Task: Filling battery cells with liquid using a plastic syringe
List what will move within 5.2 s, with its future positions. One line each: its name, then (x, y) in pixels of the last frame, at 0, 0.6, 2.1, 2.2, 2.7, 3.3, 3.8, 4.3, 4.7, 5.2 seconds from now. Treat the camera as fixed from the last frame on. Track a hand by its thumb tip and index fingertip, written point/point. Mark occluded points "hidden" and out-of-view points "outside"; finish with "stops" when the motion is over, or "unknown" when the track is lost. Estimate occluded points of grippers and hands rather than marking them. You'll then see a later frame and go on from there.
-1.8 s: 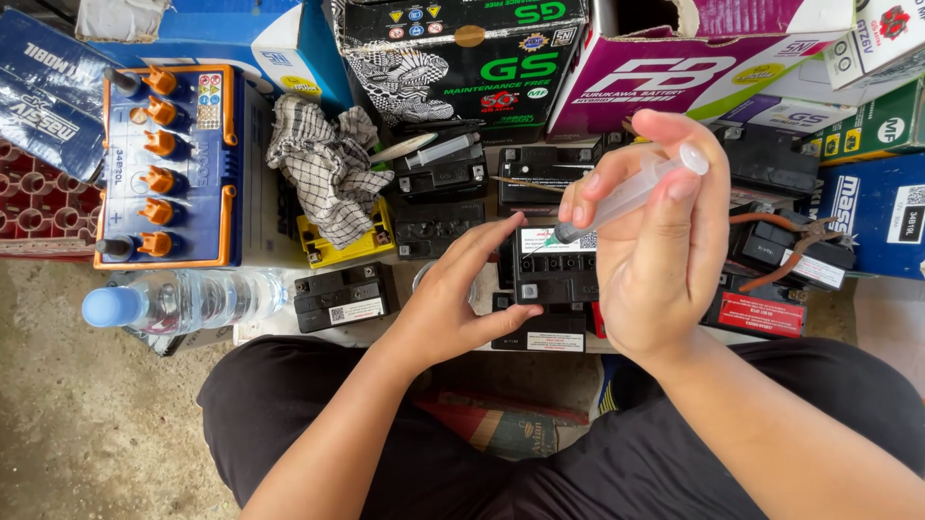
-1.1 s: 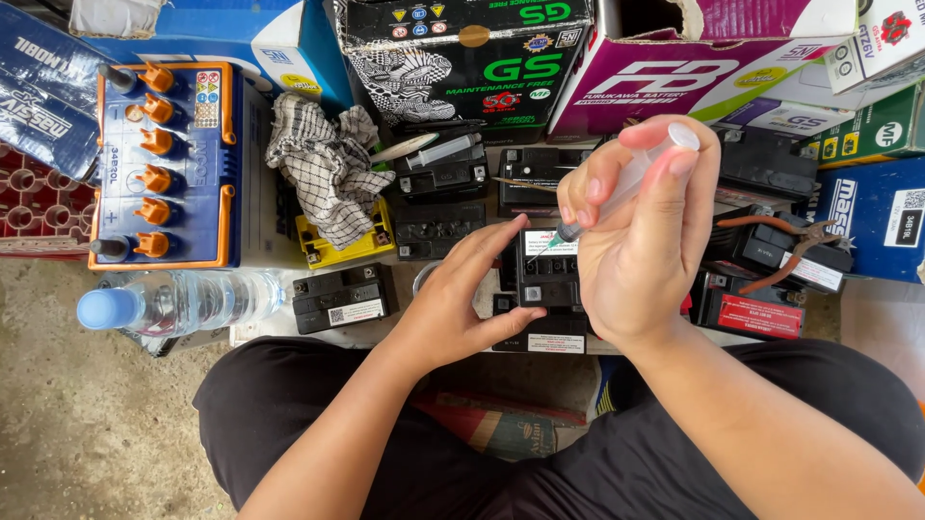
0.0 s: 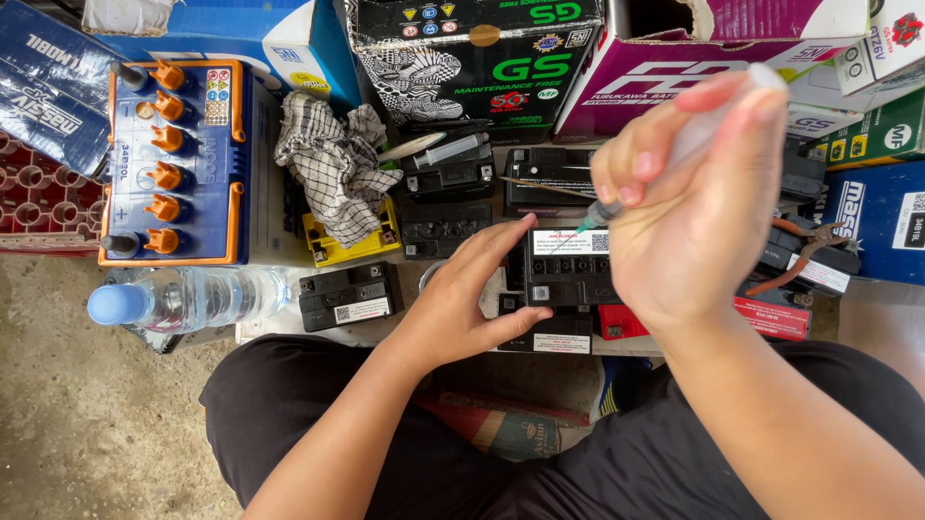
clear plastic syringe with green needle hub: (676, 152) (593, 262) (624, 204) (616, 205) (562, 215) (554, 234) (551, 248) (561, 247) (561, 247) (568, 252)
left hand: (541, 318)/(529, 218) (396, 255)/(387, 167) (536, 319)/(525, 225) (535, 318)/(524, 224) (534, 319)/(523, 230) (534, 319)/(526, 231) (538, 319)/(527, 229) stops
right hand: (773, 110)/(701, 109) (640, 215)/(583, 242) (675, 193)/(643, 154) (657, 195)/(631, 154) (575, 212)/(546, 182) (562, 236)/(543, 204) (560, 254)/(534, 231) (572, 255)/(546, 216) (576, 249)/(543, 213) (573, 266)/(563, 231)

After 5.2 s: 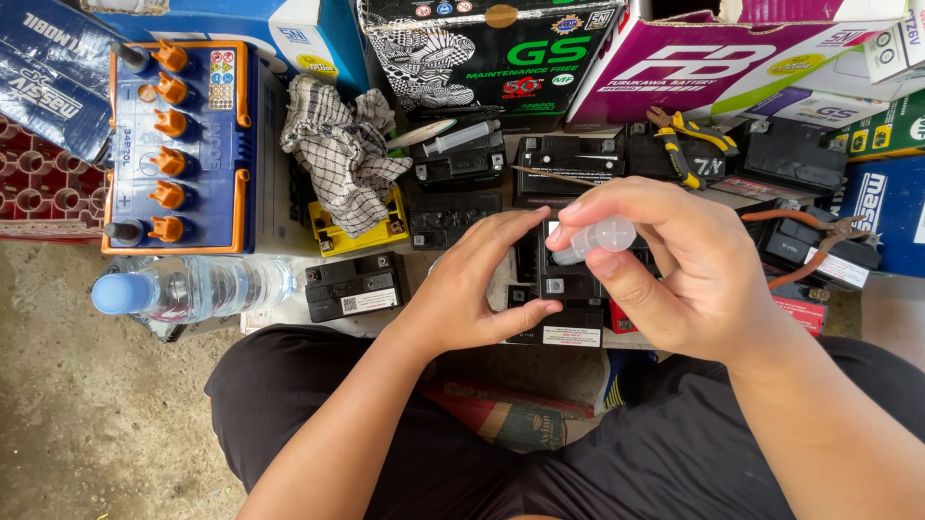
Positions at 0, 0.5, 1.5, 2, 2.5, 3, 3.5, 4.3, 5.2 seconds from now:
clear plastic syringe with green needle hub: (587, 243) (593, 243) (600, 241) (600, 247) (600, 244) (598, 250) (602, 244) (591, 238) (575, 216)
right hand: (592, 257)/(583, 220) (604, 256)/(587, 218) (614, 252)/(592, 211) (610, 256)/(586, 208) (612, 252)/(581, 197) (606, 260)/(568, 207) (610, 255)/(584, 223) (597, 248)/(576, 211) (577, 217)/(550, 165)

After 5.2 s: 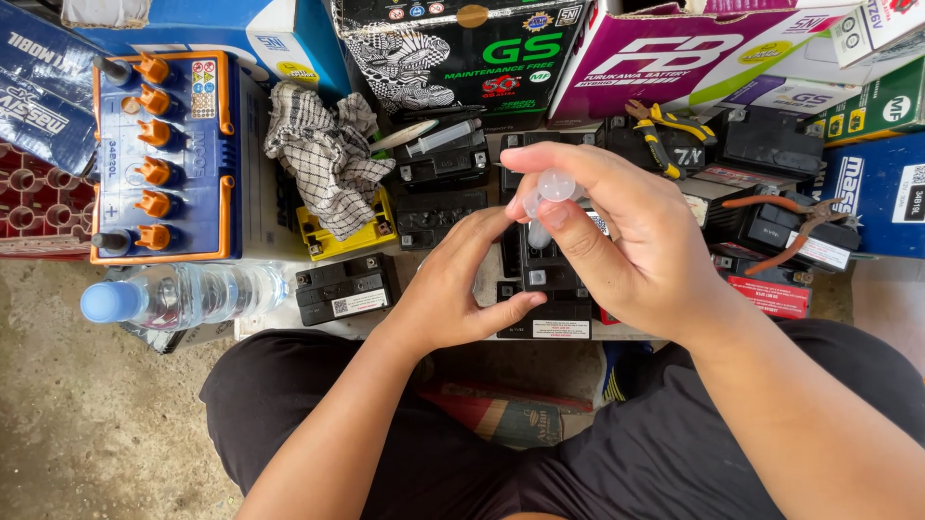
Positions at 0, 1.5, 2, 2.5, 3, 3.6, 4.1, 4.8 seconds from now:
left hand: (533, 304)/(520, 209) (544, 240)/(551, 207) (545, 238)/(554, 207) (547, 241)/(558, 206) (547, 248)/(552, 223) (547, 246)/(553, 222) (548, 249)/(556, 217) (549, 249)/(559, 212)
right hand: (545, 211)/(517, 161) (540, 200)/(523, 173) (540, 196)/(528, 169) (548, 195)/(533, 164) (552, 212)/(539, 186) (555, 211)/(547, 187) (556, 207)/(545, 180) (562, 205)/(553, 181)

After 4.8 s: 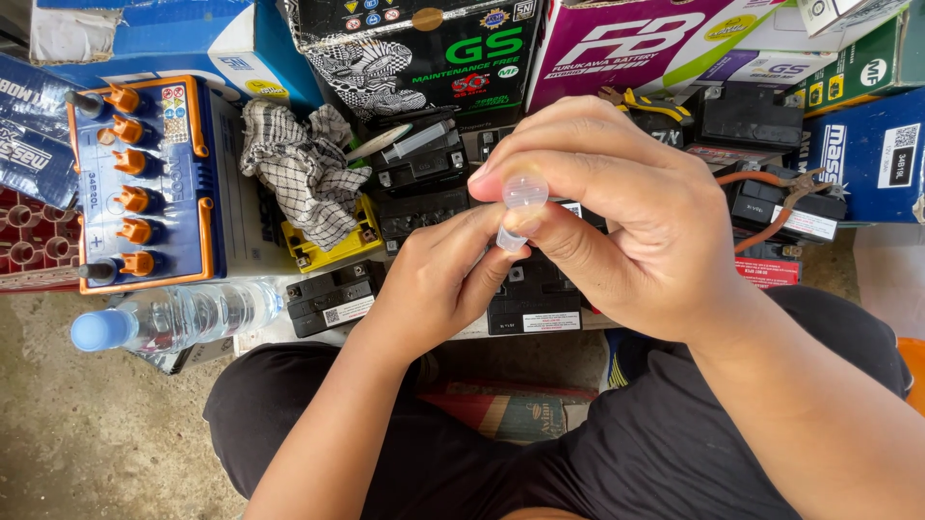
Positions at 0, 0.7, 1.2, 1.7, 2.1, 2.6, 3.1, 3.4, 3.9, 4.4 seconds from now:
clear plastic syringe with green needle hub: (513, 227) (514, 228) (516, 228) (516, 229) (518, 224) (520, 228) (523, 233) (524, 232) (525, 236) (528, 241)
right hand: (506, 216)/(495, 192) (504, 210)/(499, 188) (505, 204)/(500, 180) (504, 203)/(496, 175) (504, 193)/(493, 161) (509, 197)/(502, 163) (513, 206)/(507, 165) (514, 209)/(512, 165) (518, 209)/(517, 161) (536, 230)/(522, 171)

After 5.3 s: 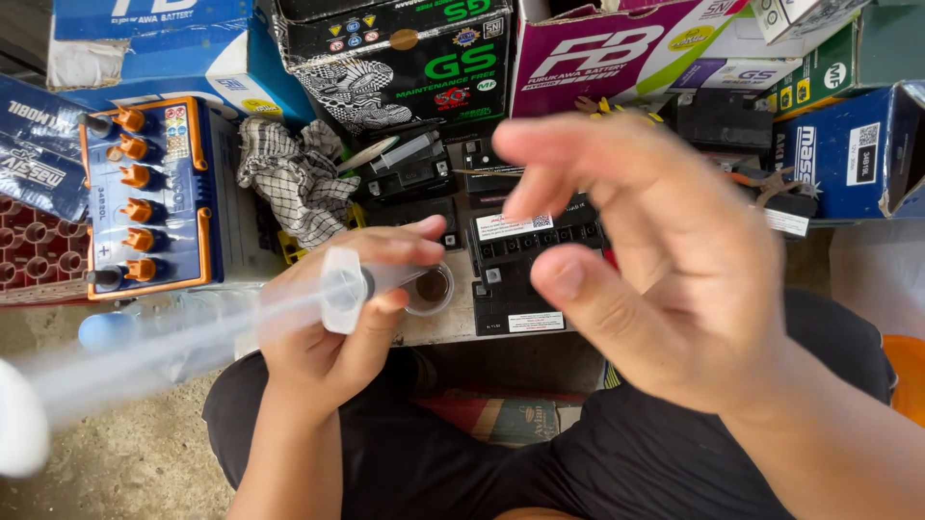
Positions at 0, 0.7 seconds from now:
clear plastic syringe with green needle hub: (335, 290) (417, 402)
left hand: (406, 289)/(414, 259) (415, 365)/(417, 334)
right hand: (539, 266)/(518, 136) (420, 470)/(388, 351)

